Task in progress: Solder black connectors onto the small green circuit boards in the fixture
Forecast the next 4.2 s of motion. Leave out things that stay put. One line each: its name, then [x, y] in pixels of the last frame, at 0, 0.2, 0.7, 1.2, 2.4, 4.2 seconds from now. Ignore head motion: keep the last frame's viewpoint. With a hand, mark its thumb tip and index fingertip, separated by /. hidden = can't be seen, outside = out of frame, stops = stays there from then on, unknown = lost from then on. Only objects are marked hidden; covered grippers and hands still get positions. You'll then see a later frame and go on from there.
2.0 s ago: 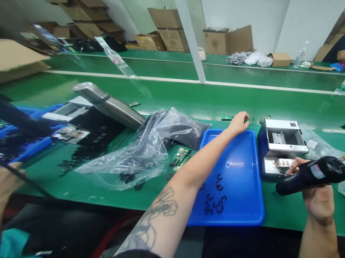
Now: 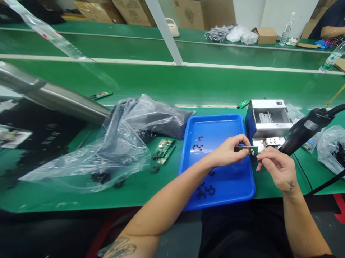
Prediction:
small green circuit board: [248, 150] [249, 151] [251, 153] [250, 153] [251, 147] [254, 147]
black electric screwdriver: [305, 130] [305, 130] [305, 130] [305, 130] [314, 131] [301, 115]
right hand: [261, 161]/[256, 158] [262, 155]/[263, 148] [261, 154]/[259, 154] [261, 153]/[259, 156] [319, 144]/[317, 133] outside/[274, 84]

